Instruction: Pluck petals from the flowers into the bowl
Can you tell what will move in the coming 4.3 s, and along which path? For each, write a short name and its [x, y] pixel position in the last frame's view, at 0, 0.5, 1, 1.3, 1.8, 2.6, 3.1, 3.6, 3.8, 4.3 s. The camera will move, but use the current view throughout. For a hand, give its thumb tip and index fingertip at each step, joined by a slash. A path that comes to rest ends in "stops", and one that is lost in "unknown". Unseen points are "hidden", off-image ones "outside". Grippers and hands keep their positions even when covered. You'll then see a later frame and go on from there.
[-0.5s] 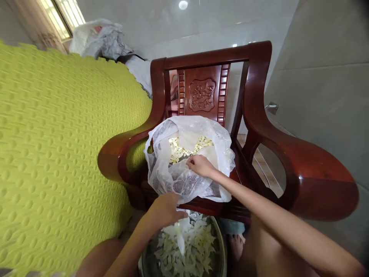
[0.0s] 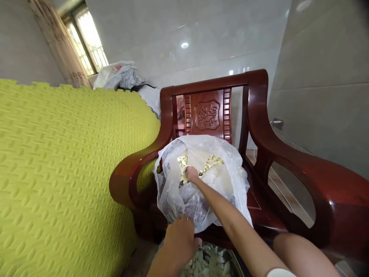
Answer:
white and yellow flower: hidden [199, 198] [203, 199] [202, 202] [201, 220] [212, 238] [214, 221] [239, 243] [228, 238] [221, 238]
left hand: [197, 240]/[194, 229] [192, 201]/[190, 186] [209, 207]/[203, 228] [203, 201]/[189, 228] [205, 221]/[188, 245] [211, 236]/[191, 251] [213, 214]/[204, 248] [237, 247]/[219, 271] [230, 241]/[213, 267] [228, 245]/[223, 266]
right hand: [182, 172]/[184, 169] [204, 184]/[199, 183] [217, 194]/[221, 222] [212, 204]/[234, 224] [212, 219]/[237, 235] [217, 236]/[241, 263] [217, 210]/[235, 231] [222, 205]/[228, 221] [221, 219]/[235, 227] [215, 218]/[237, 225]

